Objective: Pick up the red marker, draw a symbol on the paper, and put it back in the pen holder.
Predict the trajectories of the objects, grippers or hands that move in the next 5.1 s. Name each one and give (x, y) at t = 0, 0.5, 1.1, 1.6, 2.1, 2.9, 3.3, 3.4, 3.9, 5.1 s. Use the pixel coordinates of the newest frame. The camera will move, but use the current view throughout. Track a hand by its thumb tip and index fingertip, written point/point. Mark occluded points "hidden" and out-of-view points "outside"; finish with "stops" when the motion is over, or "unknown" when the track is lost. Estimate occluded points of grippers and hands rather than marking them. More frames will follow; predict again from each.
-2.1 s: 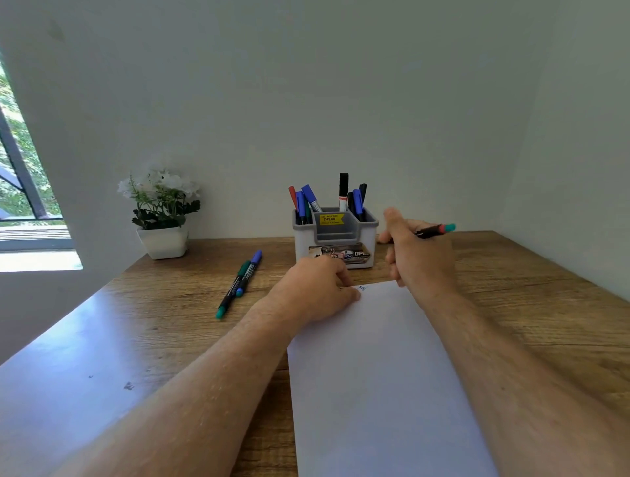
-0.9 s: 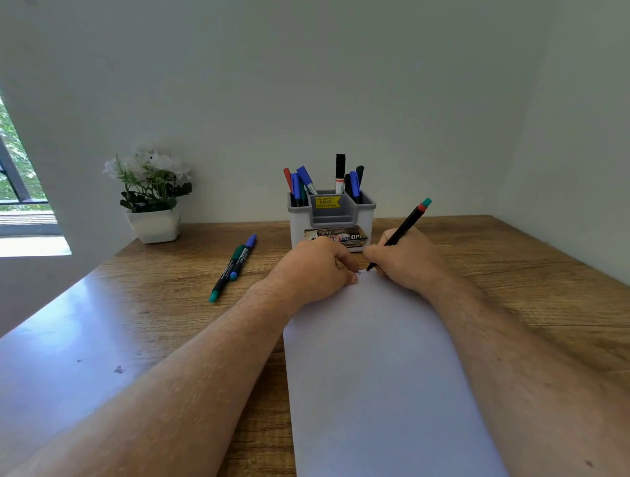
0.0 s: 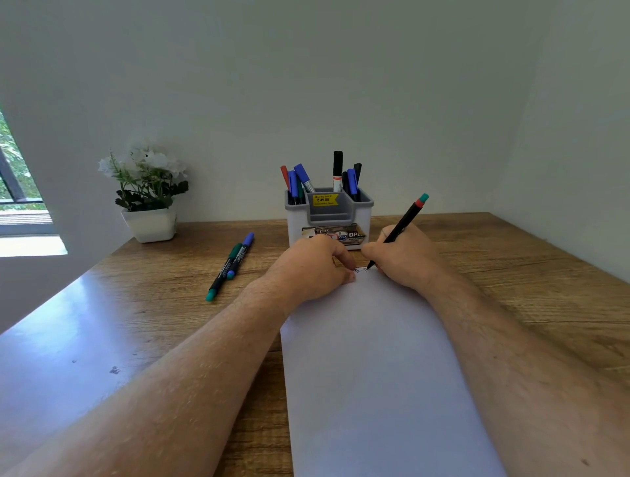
black marker with red cap: (399, 230) (399, 228) (404, 219) (383, 216) (372, 217) (334, 213) (330, 219) (329, 219) (326, 209) (294, 185)
left hand: (355, 273)/(357, 265) (354, 273)/(356, 265) (316, 236)/(335, 219) (296, 214)/(295, 198) (303, 213)/(304, 197) (284, 186)/(276, 191) (290, 193)/(280, 195) (292, 194)/(282, 196) (314, 203)/(286, 181) (304, 190)/(299, 176)
right hand: (363, 247)/(375, 257) (365, 247)/(376, 252) (359, 234)/(367, 237) (376, 210)/(350, 210) (360, 210)/(348, 212) (334, 222)/(338, 209) (331, 223)/(338, 218) (332, 222)/(338, 219) (332, 211)/(337, 212) (334, 225)/(330, 225)

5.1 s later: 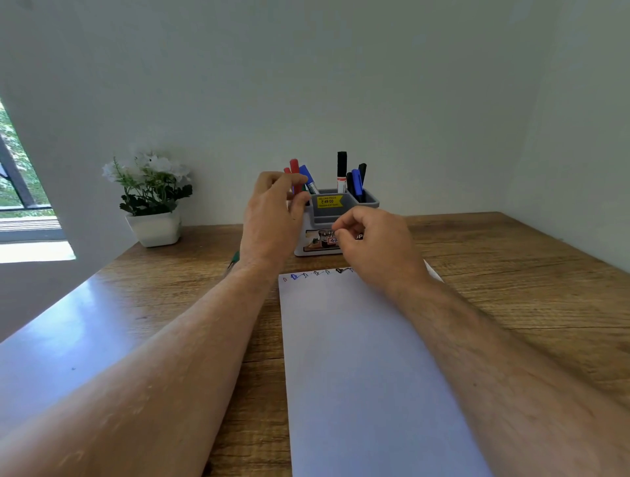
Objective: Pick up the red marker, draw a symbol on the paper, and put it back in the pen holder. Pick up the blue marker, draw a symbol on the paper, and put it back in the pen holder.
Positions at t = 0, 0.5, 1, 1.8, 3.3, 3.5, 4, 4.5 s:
black marker with blue cap: hidden hidden (241, 261) (271, 216) (340, 222) (339, 221) (365, 218) (371, 194)
left hand: (307, 192)/(303, 177) (307, 194)/(300, 183) (261, 253)/(225, 251) (283, 214)/(271, 226) (321, 196)/(321, 208) (315, 192)/(316, 205) (308, 193)/(303, 189) (310, 196)/(324, 181)
right hand: (338, 227)/(334, 228) (338, 230)/(334, 230) (339, 234)/(332, 237) (338, 233)/(331, 235) (334, 220)/(329, 230) (327, 217)/(329, 236) (350, 217)/(346, 229) (370, 187)/(353, 187)

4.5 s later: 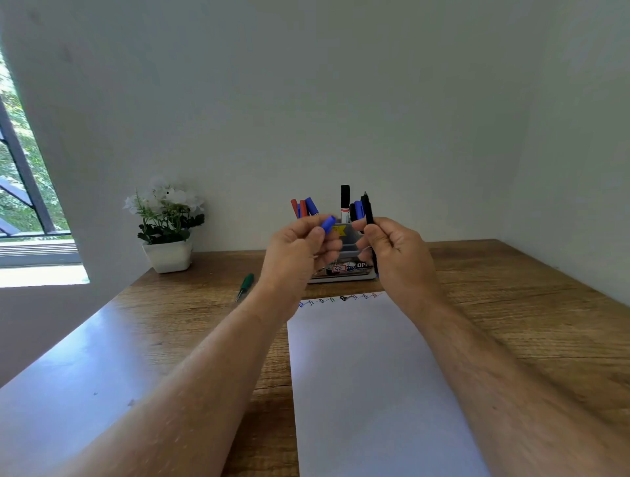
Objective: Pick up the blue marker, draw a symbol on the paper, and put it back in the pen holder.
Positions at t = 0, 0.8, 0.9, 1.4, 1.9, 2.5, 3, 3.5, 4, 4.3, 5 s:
black marker with blue cap: (372, 234) (429, 246) (431, 249) (418, 261) (412, 263) (413, 264) (414, 262) (404, 244) (395, 244) (376, 241) (351, 248)
left hand: (316, 230)/(329, 217) (375, 310)/(364, 295) (375, 309)/(365, 294) (377, 309)/(374, 294) (375, 307)/(376, 301) (375, 307)/(376, 301) (376, 307)/(374, 298) (325, 239)/(350, 243) (330, 238)/(353, 240) (327, 236)/(320, 231) (303, 227)/(297, 224)
right hand: (371, 222)/(355, 222) (400, 230)/(392, 244) (398, 243)/(395, 248) (386, 276)/(395, 285) (382, 276)/(393, 287) (381, 277)/(397, 287) (385, 275)/(401, 282) (370, 244)/(371, 246) (368, 238)/(359, 241) (364, 237)/(369, 235) (353, 256)/(355, 245)

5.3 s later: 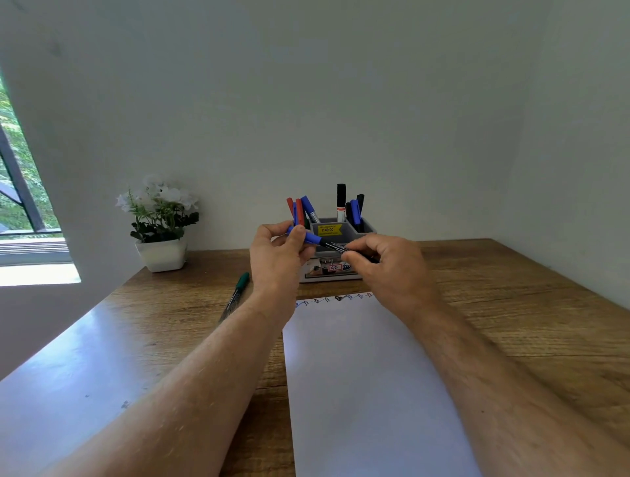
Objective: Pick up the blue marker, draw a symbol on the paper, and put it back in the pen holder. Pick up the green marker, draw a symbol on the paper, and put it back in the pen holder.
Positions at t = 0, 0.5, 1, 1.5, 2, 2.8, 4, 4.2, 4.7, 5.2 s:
black marker with blue cap: (340, 248) (328, 236) (351, 194) (353, 206) (354, 216) stops
black marker with green cap: (233, 300) (233, 300) (233, 300) (233, 300) (245, 291) (265, 276) (344, 247) (345, 248) (362, 246) (379, 227)
left hand: (297, 228)/(291, 223) (323, 225)/(293, 202) (352, 184)/(343, 156) (348, 210)/(345, 188) (287, 236)/(283, 234) (264, 255)/(257, 247) (321, 229)/(327, 212) (327, 227)/(333, 220) (303, 213)/(308, 209) (298, 232)/(322, 218)
right hand: (345, 251)/(344, 249) (344, 252)/(344, 253) (369, 258)/(361, 258) (362, 260)/(357, 262) (354, 270)/(349, 276) (341, 279)/(334, 283) (337, 241)/(329, 243) (334, 242)/(329, 251) (341, 234)/(346, 260) (378, 223)/(372, 205)

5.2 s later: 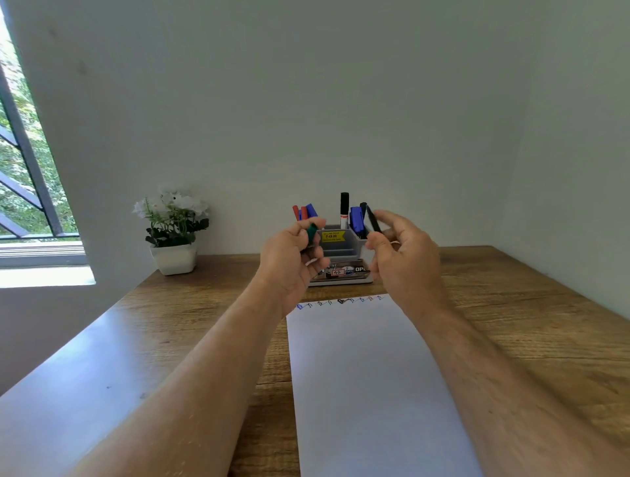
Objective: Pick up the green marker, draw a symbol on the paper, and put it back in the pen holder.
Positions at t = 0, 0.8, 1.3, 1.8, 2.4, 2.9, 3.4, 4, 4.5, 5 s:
black marker with green cap: (379, 234) (424, 266) (418, 267) (416, 268) (417, 264) (407, 253) (395, 253) (352, 255) (346, 256) (298, 209)
left hand: (303, 238)/(326, 226) (377, 307)/(381, 299) (378, 307)/(383, 299) (378, 307)/(383, 299) (372, 301)/(380, 296) (324, 261)/(353, 252) (345, 262)/(351, 246) (311, 231)/(306, 234) (313, 231)/(304, 229) (292, 198)/(268, 176)
right hand: (379, 230)/(374, 213) (391, 280)/(392, 283) (386, 284)/(394, 284) (384, 283)/(393, 283) (389, 283)/(399, 281) (363, 253)/(370, 252) (365, 249)/(358, 252) (355, 261)/(366, 259) (355, 252)/(366, 269) (359, 241)/(363, 251)

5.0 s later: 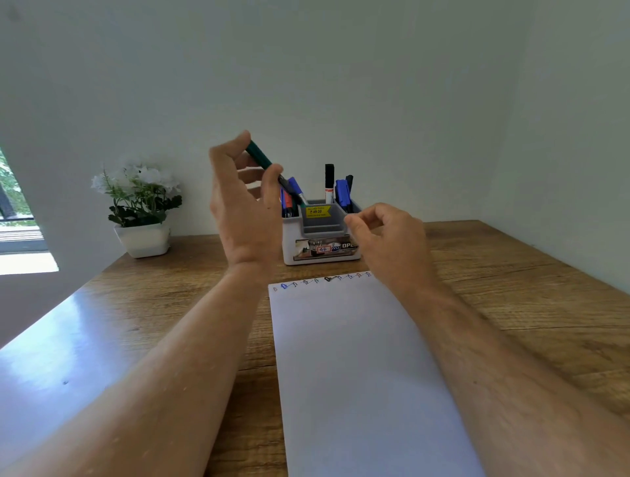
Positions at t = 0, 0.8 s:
black marker with green cap: (278, 175) (283, 196)
left hand: (272, 166)/(243, 140) (286, 197)/(270, 161)
right hand: (347, 215)/(351, 225) (332, 231)/(339, 240)

